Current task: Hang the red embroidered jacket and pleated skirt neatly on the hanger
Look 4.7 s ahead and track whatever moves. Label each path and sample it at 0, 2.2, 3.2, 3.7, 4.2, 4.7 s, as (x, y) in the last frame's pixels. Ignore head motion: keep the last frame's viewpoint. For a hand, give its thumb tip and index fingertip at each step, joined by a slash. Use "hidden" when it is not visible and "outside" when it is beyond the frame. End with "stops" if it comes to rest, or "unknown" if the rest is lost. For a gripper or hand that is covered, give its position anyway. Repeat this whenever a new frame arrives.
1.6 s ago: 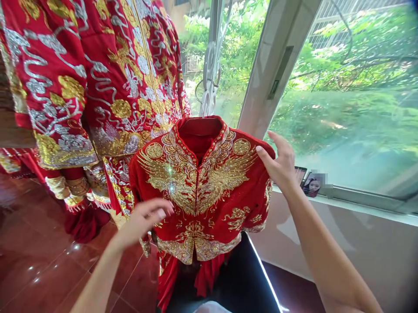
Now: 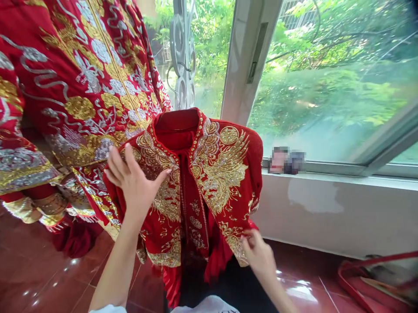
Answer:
red embroidered jacket: (206, 187) hidden (263, 310) stops
red pleated skirt: (195, 235) (199, 206) (197, 220) (200, 214) (198, 205) (200, 204)
left hand: (169, 169)/(127, 144) (174, 185)/(171, 180) (177, 183)/(179, 174) (178, 215)/(176, 211) (179, 210)/(176, 209) (176, 215)/(180, 220)

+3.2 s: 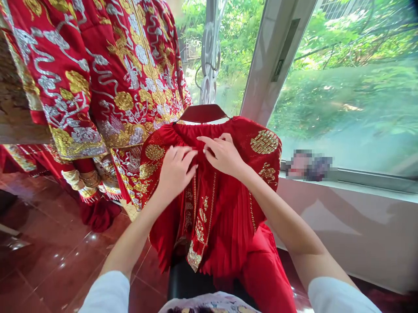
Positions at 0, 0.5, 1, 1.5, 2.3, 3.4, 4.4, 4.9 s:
red pleated skirt: (209, 204) (211, 201) (210, 194) (212, 192) (212, 201) (205, 210) (207, 234) (201, 220)
left hand: (196, 166)/(198, 160) (194, 193)/(192, 190) (195, 189)/(192, 190) (192, 193)/(195, 198) (173, 144)/(158, 123) unknown
right hand: (206, 149)/(198, 140) (209, 230)/(215, 215) (203, 213)/(202, 218) (203, 192)/(203, 200) (229, 143)/(260, 123) (274, 157)/(262, 163) (260, 175)/(246, 167) unknown

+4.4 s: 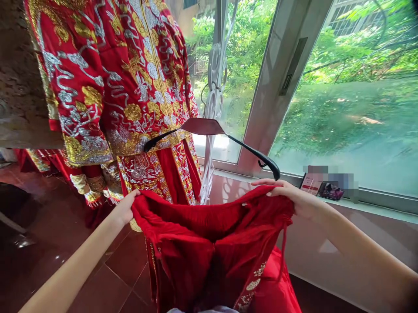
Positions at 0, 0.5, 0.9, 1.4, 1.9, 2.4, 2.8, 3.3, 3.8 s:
red pleated skirt: (209, 252) (202, 236) (204, 227) (203, 229) (208, 224) (209, 220) (220, 211) (212, 210) (222, 209)
dark clothes hanger: (203, 126) (206, 126) (208, 127) (204, 128) (195, 125) (201, 124) stops

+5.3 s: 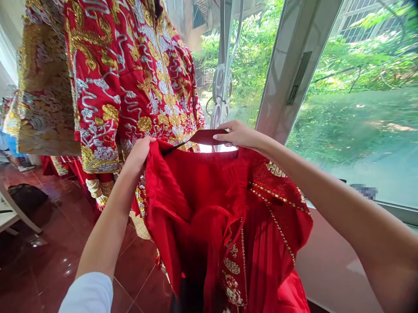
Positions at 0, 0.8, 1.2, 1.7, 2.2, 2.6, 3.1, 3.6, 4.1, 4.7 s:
red pleated skirt: (219, 226) (218, 218) (215, 217) (222, 211) (223, 212) (221, 209) (221, 211) (222, 204) (222, 203) (223, 208)
left hand: (153, 139)/(155, 144) (182, 146)/(183, 156) (171, 160)/(171, 168) (208, 233)/(210, 231) (200, 243)/(205, 246) (204, 253)/(205, 260) (208, 238)/(207, 239) unknown
right hand: (215, 138)/(212, 138) (243, 147)/(245, 157) (260, 170)/(257, 176) (212, 216)/(210, 215) (204, 237)/(203, 247) (201, 243)/(204, 255) (209, 223)/(209, 233) (209, 202)/(207, 211) (217, 208)/(218, 211) (210, 219)/(210, 221)

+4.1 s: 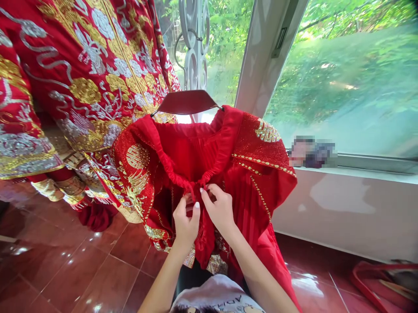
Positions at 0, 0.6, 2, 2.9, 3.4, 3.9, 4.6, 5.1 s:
red pleated skirt: (206, 183) (208, 187) (208, 186) (208, 185) (207, 188) (201, 200) (203, 206) (196, 208)
left hand: (195, 201)/(194, 194) (208, 230)/(212, 237) (193, 200)/(188, 194) (177, 200)/(179, 197) (139, 222)/(149, 220) (57, 159)/(58, 172) (189, 155)/(193, 154) (159, 150)/(152, 149)
right hand: (201, 190)/(202, 193) (195, 202)/(195, 204) (196, 211)/(196, 218) (197, 204)/(206, 216) (219, 200)/(216, 187) (259, 145)/(262, 144) (211, 149)/(206, 151) (236, 126)/(236, 118)

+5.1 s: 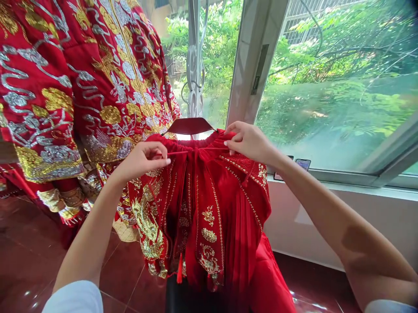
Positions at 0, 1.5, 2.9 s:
left hand: (171, 161)/(165, 160) (176, 156)/(175, 162) (175, 148)/(172, 153)
right hand: (229, 145)/(228, 139) (213, 149)/(203, 128) (226, 143)/(226, 138)

